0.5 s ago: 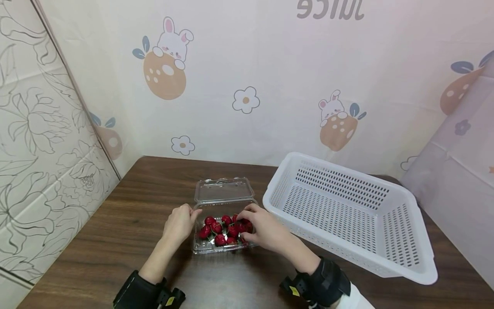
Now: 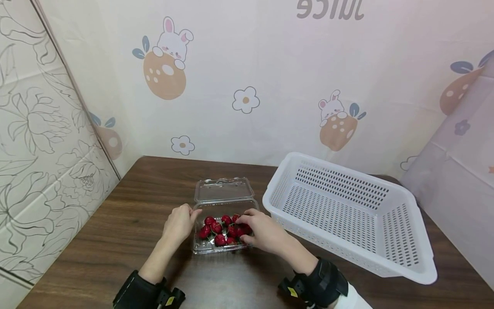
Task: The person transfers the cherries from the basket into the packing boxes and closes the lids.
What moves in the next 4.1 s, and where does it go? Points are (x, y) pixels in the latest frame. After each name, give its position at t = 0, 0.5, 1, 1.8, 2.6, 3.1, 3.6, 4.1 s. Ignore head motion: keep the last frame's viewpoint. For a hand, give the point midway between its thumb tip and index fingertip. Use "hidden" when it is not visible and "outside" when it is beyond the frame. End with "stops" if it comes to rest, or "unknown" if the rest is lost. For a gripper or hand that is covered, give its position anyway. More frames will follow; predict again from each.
clear plastic clamshell box of cherries: (225, 227) (224, 226) (224, 227) (217, 233) stops
left hand: (203, 216) (203, 216) (200, 218) (191, 226) (192, 211) (190, 201) (193, 199) (191, 192)
right hand: (246, 232) (245, 232) (253, 229) (260, 232) (259, 237) stops

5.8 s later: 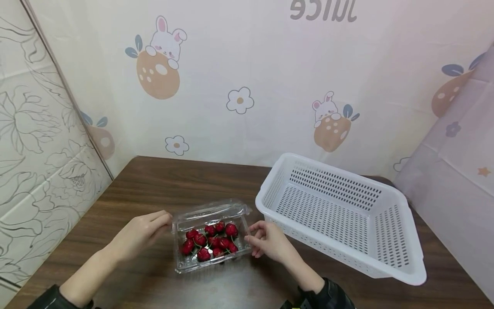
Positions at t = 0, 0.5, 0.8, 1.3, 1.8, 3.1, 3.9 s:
left hand: (177, 230) (178, 238) (178, 242) (179, 244) (194, 241) (212, 244) (212, 244)
right hand: (254, 237) (260, 228) (246, 227) (238, 237) (239, 238) (259, 235) (258, 244)

